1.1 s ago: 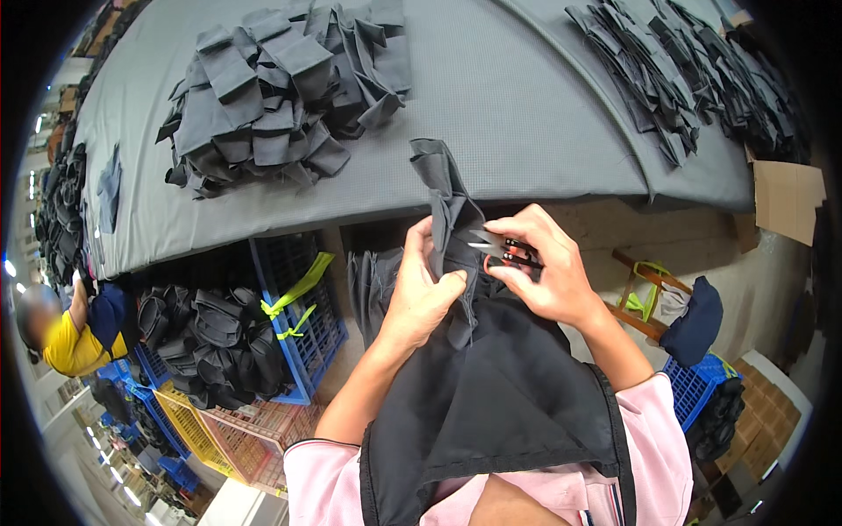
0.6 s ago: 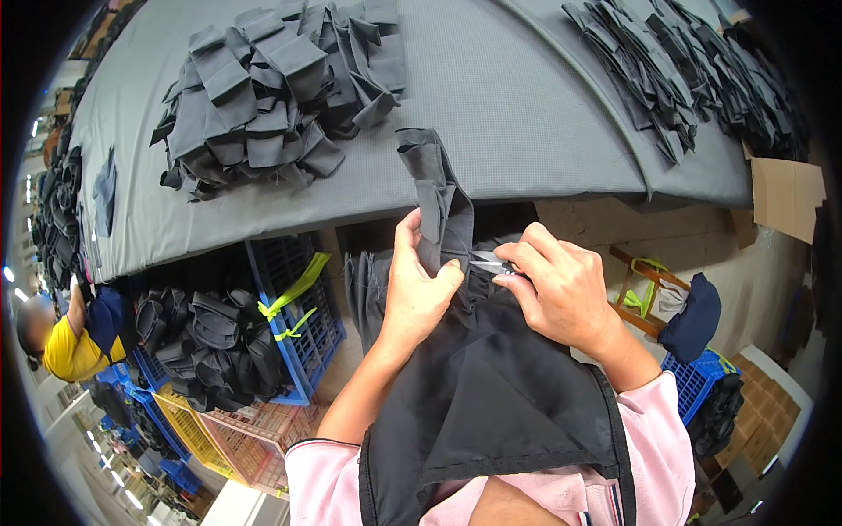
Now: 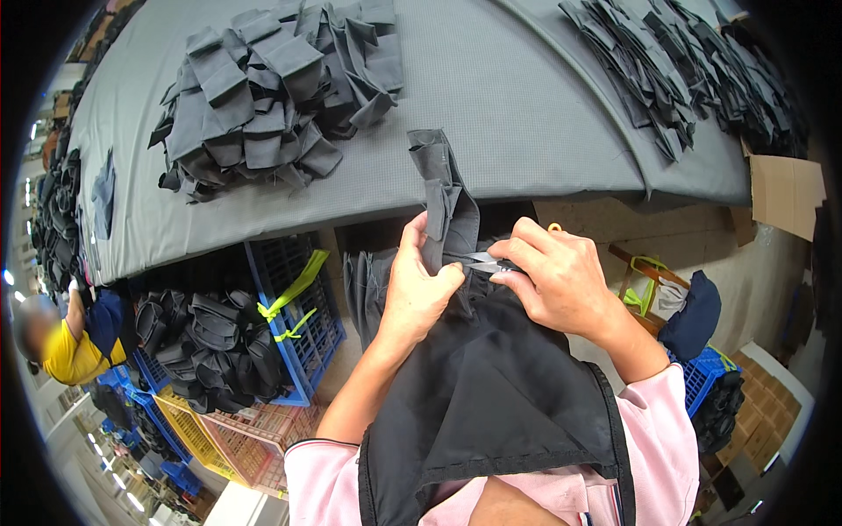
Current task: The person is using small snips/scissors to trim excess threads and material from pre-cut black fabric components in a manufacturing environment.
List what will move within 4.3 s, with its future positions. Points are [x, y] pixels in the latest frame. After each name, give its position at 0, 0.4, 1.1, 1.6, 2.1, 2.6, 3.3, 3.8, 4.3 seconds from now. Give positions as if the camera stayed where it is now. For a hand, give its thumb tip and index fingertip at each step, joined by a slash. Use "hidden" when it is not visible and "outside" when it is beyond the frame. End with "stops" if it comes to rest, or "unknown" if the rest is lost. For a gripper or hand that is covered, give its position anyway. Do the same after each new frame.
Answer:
small black thread snips: [503, 266] [510, 263] [509, 265] [509, 265] [505, 267] [496, 263] [492, 260] [498, 259] [484, 264]
left hand: [458, 265]/[432, 214] [460, 261]/[430, 211] [460, 264]/[433, 212] [464, 267]/[451, 213] [463, 267]/[439, 211] stops
right hand: [502, 277]/[503, 253] [511, 275]/[514, 254] [510, 275]/[513, 253] [505, 279]/[511, 261] [506, 278]/[519, 262] [498, 273]/[501, 255] [503, 271]/[510, 262] [498, 272]/[506, 251] [496, 279]/[493, 259]

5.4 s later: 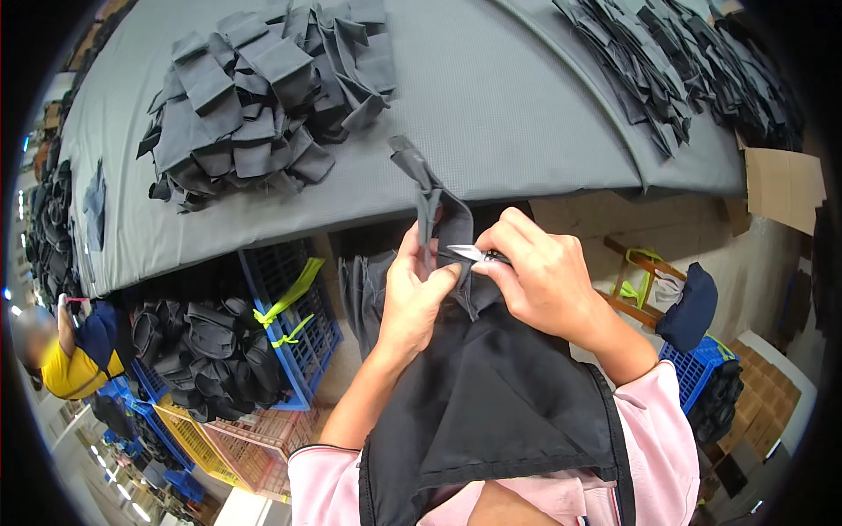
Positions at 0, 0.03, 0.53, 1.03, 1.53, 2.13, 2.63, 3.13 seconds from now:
dark gray sewn fabric strip: [442, 226] [436, 226] [426, 222] [423, 225] [422, 226] [426, 220] [429, 222] [420, 229]
small black thread snips: [483, 255] [483, 253] [474, 263] [465, 296] [471, 301] [475, 267] [459, 273] [510, 268]
left hand: [453, 265]/[438, 218] [452, 263]/[439, 220] [402, 224]/[441, 211] [397, 227]/[433, 205] [400, 227]/[433, 203] [404, 237]/[445, 219] [408, 246]/[435, 223] [405, 245]/[425, 221]
right hand: [491, 264]/[491, 248] [491, 263]/[489, 248] [468, 272]/[470, 252] [467, 307]/[469, 288] [471, 308]/[473, 294] [474, 273]/[479, 253] [462, 283]/[459, 263] [498, 279]/[508, 254]

